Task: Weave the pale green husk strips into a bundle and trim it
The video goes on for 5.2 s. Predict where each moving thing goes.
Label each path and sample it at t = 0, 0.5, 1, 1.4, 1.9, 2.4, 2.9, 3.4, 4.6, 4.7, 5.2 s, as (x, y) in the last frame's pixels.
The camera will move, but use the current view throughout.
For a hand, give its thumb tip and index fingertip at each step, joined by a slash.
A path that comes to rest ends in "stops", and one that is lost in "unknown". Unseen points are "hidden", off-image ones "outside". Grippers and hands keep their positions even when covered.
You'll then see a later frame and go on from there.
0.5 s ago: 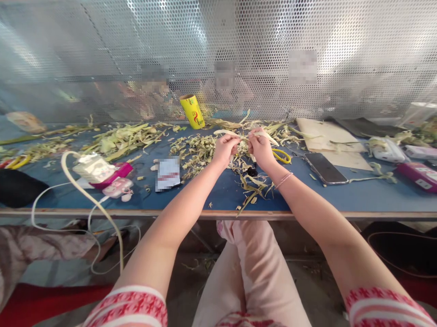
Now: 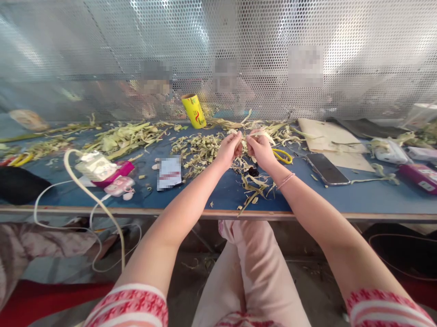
left hand: (242, 131)/(238, 143) (240, 130)/(237, 139) (241, 129)/(237, 139) (240, 129)/(236, 138) (242, 130)/(238, 140) (249, 136)/(243, 140) (246, 141)/(243, 142) (247, 140)/(245, 140) (235, 127)/(235, 133) (236, 127)/(237, 133) (247, 132)/(245, 141)
right hand: (243, 134)/(251, 137) (242, 142)/(245, 145) (241, 141)/(243, 144) (238, 140)/(242, 144) (243, 134)/(248, 143) (247, 132)/(253, 142) (247, 132)/(254, 142) (248, 129)/(255, 140) (240, 134)/(245, 143) (240, 134)/(246, 141) (246, 133)/(250, 143)

